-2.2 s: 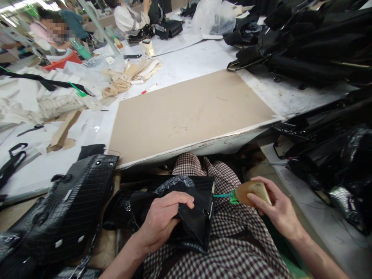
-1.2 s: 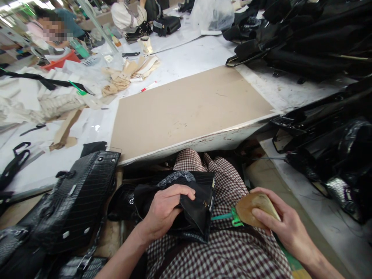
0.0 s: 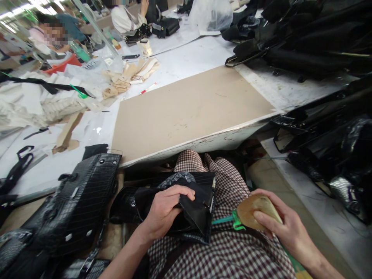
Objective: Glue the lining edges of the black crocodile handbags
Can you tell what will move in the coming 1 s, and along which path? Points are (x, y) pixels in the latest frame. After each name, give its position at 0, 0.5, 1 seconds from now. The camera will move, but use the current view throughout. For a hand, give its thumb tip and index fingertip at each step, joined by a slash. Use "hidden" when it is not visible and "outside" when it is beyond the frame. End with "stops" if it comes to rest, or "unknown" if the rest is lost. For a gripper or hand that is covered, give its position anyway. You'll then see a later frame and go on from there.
amber glue bottle with green nozzle: (256, 212) (255, 207) (255, 200)

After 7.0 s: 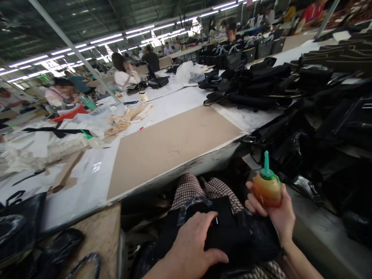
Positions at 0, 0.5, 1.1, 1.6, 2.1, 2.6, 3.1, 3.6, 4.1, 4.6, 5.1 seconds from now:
amber glue bottle with green nozzle: (267, 188) (219, 182) (244, 191) (263, 199) (243, 191) (238, 190) (244, 202) (242, 193) (245, 201) (260, 200) (268, 199)
black crocodile handbag: (215, 235) (177, 230) (170, 223) (184, 206) (187, 208) (187, 209) (187, 209) (188, 210) (188, 208) (186, 209) (178, 214)
left hand: (225, 267)/(219, 220) (227, 240)/(242, 233) (167, 196)/(176, 197) (191, 175)/(194, 175) (196, 177)/(198, 178) (196, 177)/(200, 178) (197, 177)/(200, 178) (197, 177)/(200, 178) (198, 177)/(201, 178) (194, 176)/(195, 178) (188, 182)/(195, 187)
right hand: (280, 184)/(253, 183) (230, 174)/(215, 187) unknown

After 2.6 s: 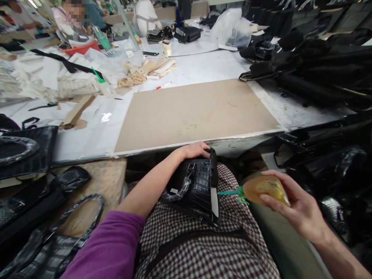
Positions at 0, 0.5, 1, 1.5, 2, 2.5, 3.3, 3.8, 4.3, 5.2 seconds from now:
amber glue bottle with green nozzle: (263, 191) (265, 205) (265, 195) (266, 204) (283, 208) (294, 211) (264, 191) (263, 196) (262, 199) (261, 204)
black crocodile handbag: (192, 186) (192, 187) (193, 187) (193, 186) (193, 188) (188, 193) (191, 186) (191, 187) (185, 196) (179, 212)
left hand: (210, 159)/(213, 161) (211, 159)/(213, 161) (211, 160)/(213, 161) (212, 160)/(214, 161) (209, 158)/(209, 160) (207, 164)/(213, 171) (212, 157)/(212, 164) (212, 159)/(212, 165) (197, 172)/(205, 178) (191, 201)/(203, 204)
right hand: (262, 197)/(264, 177) (264, 209)/(262, 189) (265, 201)/(268, 181) (265, 208)/(264, 188) (286, 206)/(278, 189) (297, 212)/(292, 194) (262, 198)/(268, 178) (259, 200)/(262, 183) unknown

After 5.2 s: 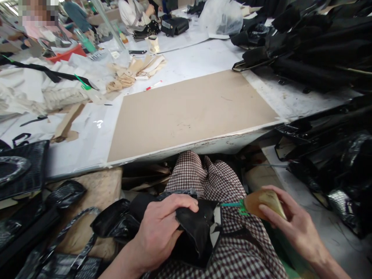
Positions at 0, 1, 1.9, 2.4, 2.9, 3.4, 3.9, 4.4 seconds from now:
amber glue bottle with green nozzle: (263, 205) (262, 211) (259, 210) (261, 210) (263, 214) (265, 219) (262, 219) (268, 230)
black crocodile handbag: (171, 229) (174, 234) (173, 236) (174, 238) (174, 241) (173, 241) stops
left hand: (185, 214)/(197, 217) (186, 224)/(199, 227) (188, 227)/(200, 231) (186, 230)/(199, 235) (185, 245)/(192, 243) (184, 246)/(194, 248) (186, 246)/(196, 247) (184, 249)/(195, 248)
right hand: (262, 204)/(264, 190) (261, 209)/(259, 196) (259, 211)/(257, 197) (261, 210)/(260, 197) unknown

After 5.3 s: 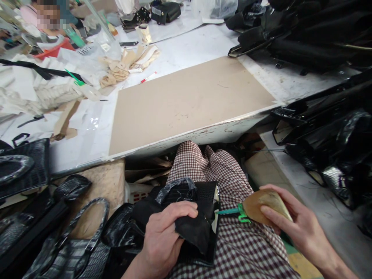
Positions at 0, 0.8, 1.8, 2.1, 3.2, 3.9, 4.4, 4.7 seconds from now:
left hand: (186, 221)/(196, 223) (187, 221)/(197, 221) (187, 220)/(198, 220) (186, 220)/(199, 220) (187, 219)/(199, 220) (187, 214)/(197, 215) stops

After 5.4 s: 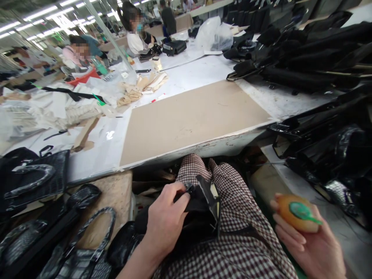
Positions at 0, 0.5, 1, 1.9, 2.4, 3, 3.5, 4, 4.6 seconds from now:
amber glue bottle with green nozzle: (297, 213) (316, 199) (333, 222) (268, 156) (282, 158) (291, 204) (281, 200) (285, 221) (288, 209)
black crocodile handbag: (177, 221) (203, 204) (201, 215) (196, 196) (200, 204) (198, 212) (199, 209) stops
left hand: (186, 200)/(191, 201) (175, 163)/(178, 160) (169, 209)/(170, 198) (236, 216)/(258, 223) (193, 171)/(205, 173) (203, 169)/(212, 170) (206, 171)/(214, 175) (208, 170)/(215, 174) (210, 169)/(216, 173)
right hand: (305, 207)/(279, 198) (338, 197)/(289, 180) outside/(295, 191) (285, 149)/(255, 160) (302, 153)/(274, 151) (291, 205)/(288, 189) (277, 200)/(281, 183) (281, 220)/(277, 201) (285, 208)/(288, 192)

